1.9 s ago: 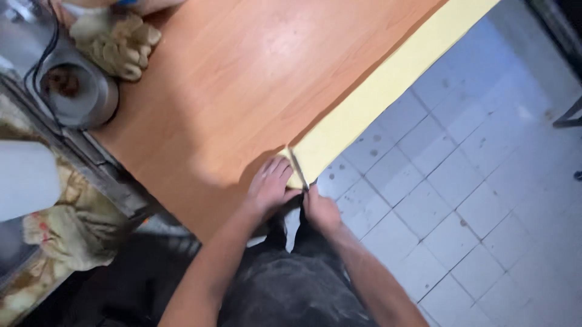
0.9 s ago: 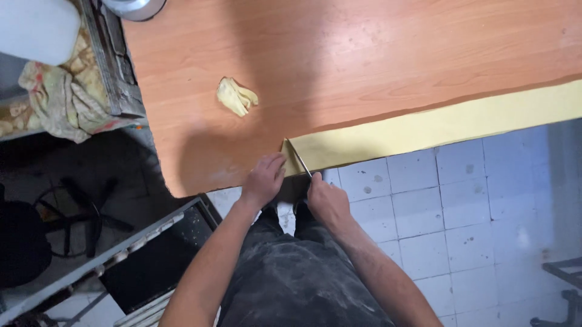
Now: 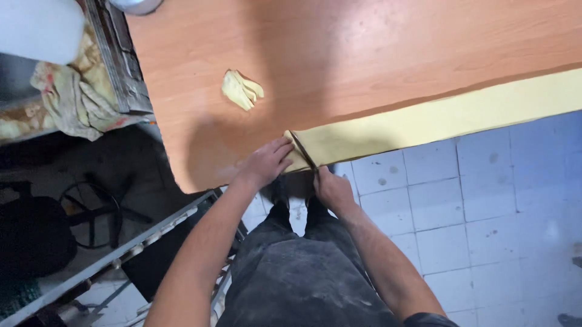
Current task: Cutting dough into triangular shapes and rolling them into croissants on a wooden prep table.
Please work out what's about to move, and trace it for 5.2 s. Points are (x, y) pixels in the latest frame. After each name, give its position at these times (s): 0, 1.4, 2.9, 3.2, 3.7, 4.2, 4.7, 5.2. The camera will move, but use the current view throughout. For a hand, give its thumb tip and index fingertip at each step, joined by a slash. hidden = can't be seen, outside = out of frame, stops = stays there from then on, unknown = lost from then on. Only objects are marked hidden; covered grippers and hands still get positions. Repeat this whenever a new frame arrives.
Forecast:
kitchen knife: (306, 154) (317, 158) (347, 136) (348, 132) (347, 135) (348, 145) (364, 141) (348, 139)
left hand: (290, 159)/(292, 143) (300, 181)/(313, 160) (334, 183)/(337, 172) (326, 149)/(326, 140) (335, 153)/(338, 132) (334, 158)/(339, 136) (329, 151)/(333, 135) (330, 161)/(342, 146)
right hand: (317, 172)/(322, 171) (309, 185)/(317, 183) (363, 158)/(369, 159) (364, 156)/(370, 158) (362, 161)/(365, 156) (361, 165)/(362, 155) (366, 163)/(372, 162) (342, 165)/(347, 169)

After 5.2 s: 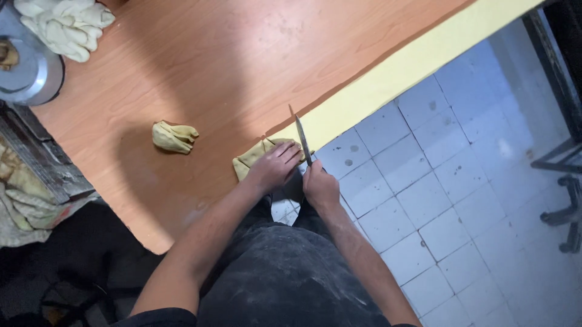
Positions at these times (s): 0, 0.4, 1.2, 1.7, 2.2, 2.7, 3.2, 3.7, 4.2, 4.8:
kitchen knife: (304, 144) (304, 146) (304, 146) (315, 139) (316, 127) (320, 124) (320, 130) (319, 126) stops
left hand: (294, 169)/(300, 152) (295, 172)/(303, 152) (298, 171)/(303, 152) (294, 172)/(295, 155) (301, 140)/(296, 128) (306, 133)/(302, 125) (322, 141)/(322, 126) (320, 143)/(319, 129) (311, 117)/(304, 108) (316, 115)/(304, 101)
right hand: (307, 169)/(314, 171) (308, 170)/(314, 172) (308, 169)/(315, 164) (317, 160)/(323, 157) (337, 140)/(341, 138) (342, 140)/(342, 135) (342, 144)/(340, 138) (334, 145)/(338, 140) (332, 145)/(338, 144) (333, 143)/(335, 137)

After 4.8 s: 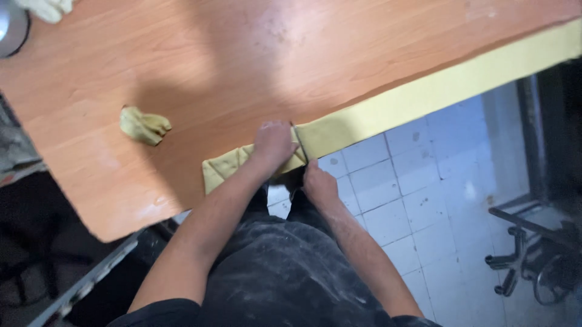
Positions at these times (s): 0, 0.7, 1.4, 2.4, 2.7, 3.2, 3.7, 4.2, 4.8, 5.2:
kitchen knife: (303, 148) (333, 152) (322, 148) (338, 144) (345, 144) (347, 145) (360, 138) (355, 139) (373, 136) (373, 140)
triangular dough piece: (295, 141) (215, 85) (186, 128) stops
left hand: (297, 142)/(288, 126) (212, 89)/(202, 82) (324, 98)/(313, 141) (338, 99)/(324, 139) (355, 99)/(341, 137) (365, 100)/(344, 139) (374, 94)/(356, 131) (376, 95)/(357, 129) (389, 93)/(364, 132) (391, 97)/(370, 131)
right hand: (311, 171)/(314, 165) (329, 175)/(334, 173) (328, 171)/(336, 171) (339, 170)/(346, 169) (350, 166)/(357, 165) (350, 162)/(354, 161) (364, 162)/(370, 161) (366, 163)/(367, 158) (376, 164)/(382, 163) (383, 161)/(385, 159)

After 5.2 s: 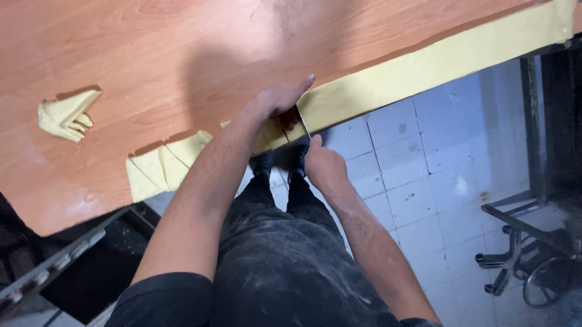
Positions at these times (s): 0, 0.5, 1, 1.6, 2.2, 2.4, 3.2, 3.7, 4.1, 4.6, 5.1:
kitchen knife: (304, 124) (309, 122) (319, 125) (315, 120) (328, 118) (327, 118) (348, 121) (332, 116) (341, 122) (345, 119) (335, 119)
left hand: (313, 74)/(297, 115) (316, 73)/(294, 106) (328, 76)/(310, 99) (324, 69)/(307, 111) (337, 67)/(315, 80) (340, 67)/(317, 82) (362, 73)/(338, 109) (348, 69)/(324, 99) (352, 75)/(327, 90) (356, 72)/(329, 90) (352, 71)/(324, 99)
right hand: (313, 150)/(318, 147) (314, 149)/(320, 149) (324, 149)/(332, 149) (321, 145)/(327, 145) (334, 144)/(343, 142) (335, 142)/(341, 137) (347, 146)/(356, 144) (341, 143)/(345, 139) (343, 144)/(350, 145) (350, 144)/(359, 140) (340, 143)/(346, 142)

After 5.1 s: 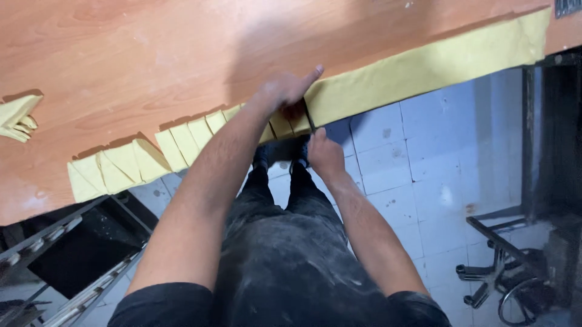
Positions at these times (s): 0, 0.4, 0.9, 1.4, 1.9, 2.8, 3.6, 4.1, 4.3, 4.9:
kitchen knife: (309, 116) (330, 112) (326, 111) (340, 103) (345, 112) (331, 124) (337, 115) (337, 116) (349, 112) (340, 110)
left hand: (322, 68)/(298, 95) (332, 60)/(315, 85) (342, 61)/(314, 85) (353, 48)/(330, 94) (350, 61)/(328, 78) (343, 72)/(325, 76) (351, 63)/(326, 80) (354, 64)/(327, 83) (356, 59)/(332, 86) (357, 60)/(335, 75)
right hand: (313, 141)/(320, 141) (331, 143)/(340, 144) (333, 142)/(338, 132) (340, 141)/(348, 139) (347, 143)/(357, 144) (333, 142)/(341, 136) (341, 142)/(351, 133) (340, 140)/(347, 139) (351, 143)/(358, 143) (349, 141)/(353, 132)

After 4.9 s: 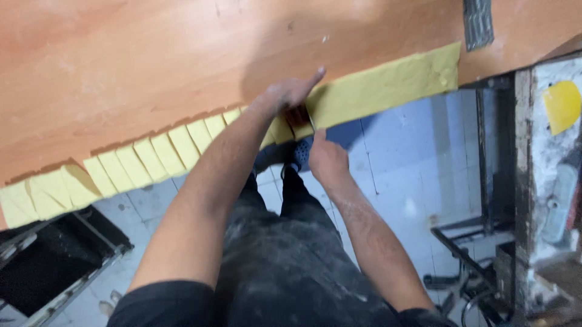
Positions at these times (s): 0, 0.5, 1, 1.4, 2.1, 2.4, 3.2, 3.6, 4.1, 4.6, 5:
kitchen knife: (311, 118) (328, 122) (322, 122) (320, 116) (336, 125) (335, 124) (349, 129) (341, 126) (355, 121) stops
left hand: (324, 70)/(307, 84) (329, 70)/(308, 84) (336, 72)/(312, 82) (335, 66)/(312, 88) (353, 79)/(330, 92) (358, 77)/(330, 93) (367, 80)/(341, 96) (364, 82)/(339, 93) (370, 70)/(346, 97) (377, 76)/(349, 89) (386, 80)/(351, 95)
right hand: (319, 150)/(324, 141) (327, 151)/(336, 151) (327, 148)/(336, 138) (324, 142)/(330, 137) (337, 152)/(349, 141) (339, 149)/(346, 136) (349, 154)/(357, 155) (346, 154)/(352, 141) (353, 150)/(363, 146) (362, 152)/(372, 134) (355, 147)/(362, 138)

